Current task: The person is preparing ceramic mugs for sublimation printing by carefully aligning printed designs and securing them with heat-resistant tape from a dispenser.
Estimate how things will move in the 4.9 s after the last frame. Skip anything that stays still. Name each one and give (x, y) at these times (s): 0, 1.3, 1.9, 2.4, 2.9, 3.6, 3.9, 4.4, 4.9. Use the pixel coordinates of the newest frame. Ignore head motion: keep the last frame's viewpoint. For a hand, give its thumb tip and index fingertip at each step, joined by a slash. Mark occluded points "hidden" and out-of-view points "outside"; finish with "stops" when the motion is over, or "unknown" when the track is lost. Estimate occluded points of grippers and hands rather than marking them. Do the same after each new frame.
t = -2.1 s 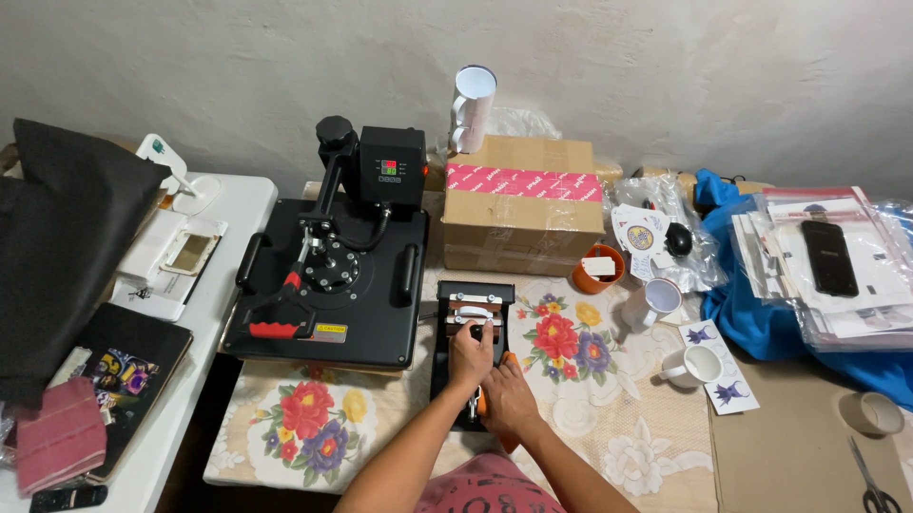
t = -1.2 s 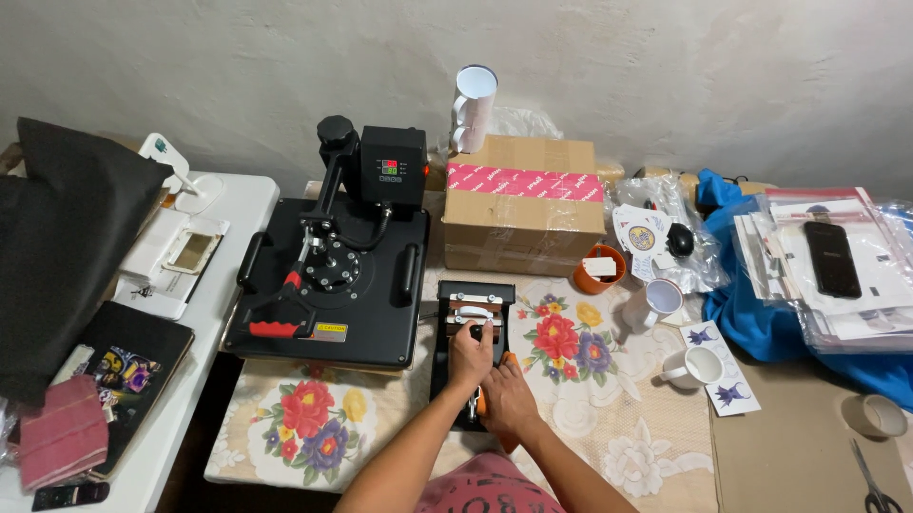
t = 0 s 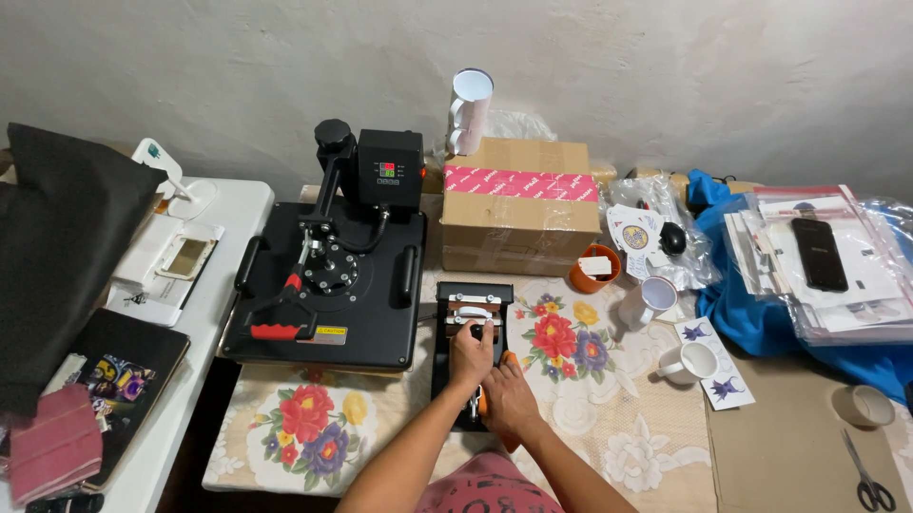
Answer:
orange cloth: (499, 386) (512, 374) (513, 375) (511, 376) (510, 373) (504, 382) (505, 384) (513, 402) (513, 337)
black-handled mug press lever: (475, 336) (473, 337) (472, 337) (475, 338) (479, 335) (479, 335) (484, 364) (493, 414) (476, 462)
left hand: (491, 320)/(486, 338) (495, 323)/(486, 319) (494, 322)/(489, 324) (491, 322)/(488, 329) (489, 321)/(483, 335) (487, 321)/(479, 338) (494, 349)/(485, 369) (490, 466)/(498, 472) (490, 506)/(488, 504)
right hand: (484, 416)/(481, 381) (489, 410)/(480, 375) (493, 411)/(482, 372) (500, 416)/(486, 375) (496, 413)/(490, 385) (497, 407)/(489, 387) (484, 416)/(495, 369) (515, 395)/(524, 362) (524, 335)/(523, 312)

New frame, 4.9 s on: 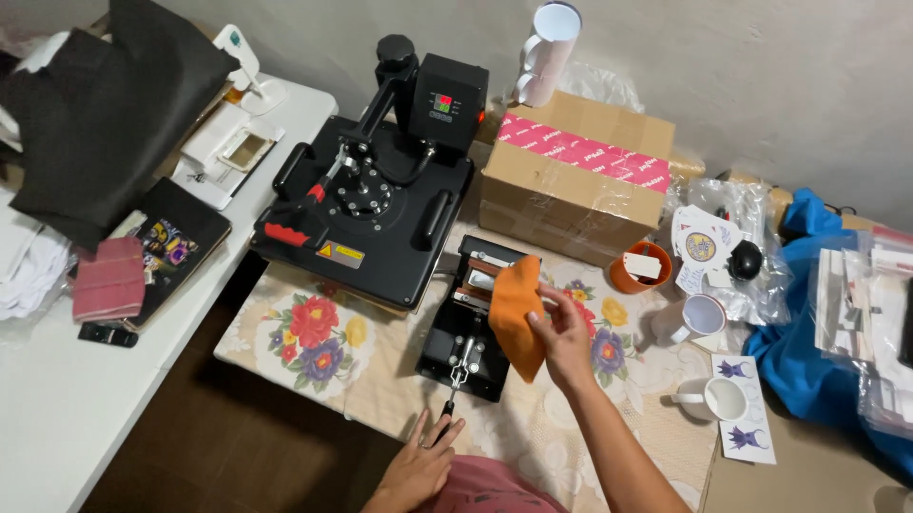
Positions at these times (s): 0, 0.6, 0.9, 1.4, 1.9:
orange cloth: (516, 313) (495, 306) (551, 346) (593, 401) (595, 457)
white ceramic mug: (482, 282) (473, 287) (550, 329) (582, 375) (604, 432)
curled brown protective sheet: hidden hidden (537, 318) (576, 345) (586, 352)
black-handled mug press lever: (442, 420) (443, 427) (449, 421) (465, 404) (465, 404)
left hand: (448, 464)/(447, 462) (450, 463)/(451, 467) (460, 457)/(458, 462) (561, 393)/(568, 378) (563, 352)/(560, 342)
right hand: (527, 315)/(536, 291) (512, 303)/(517, 298) (567, 355)/(575, 351) (591, 411)/(599, 398) (619, 468)/(633, 446)

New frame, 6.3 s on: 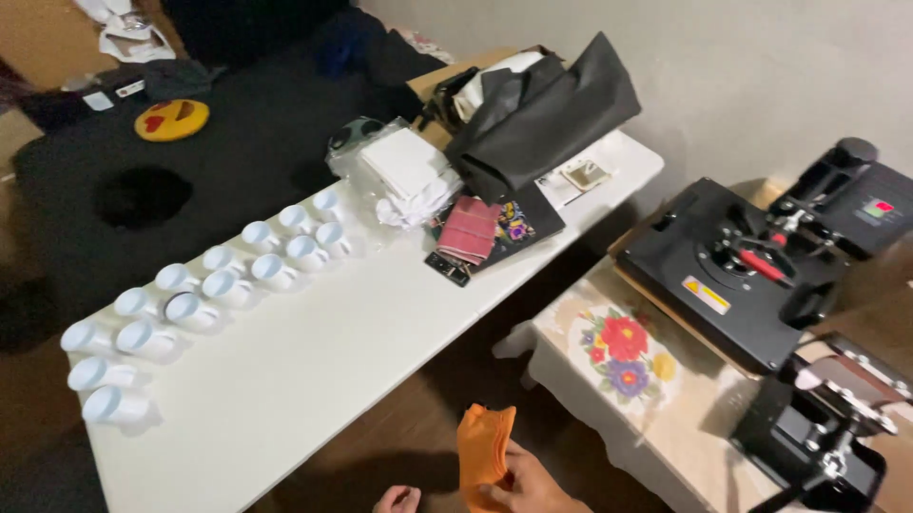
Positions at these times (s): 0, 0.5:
orange cloth: (485, 453) (602, 492)
left hand: (417, 483)/(413, 483) outside/(572, 499)
right hand: (479, 485)/(477, 481) outside

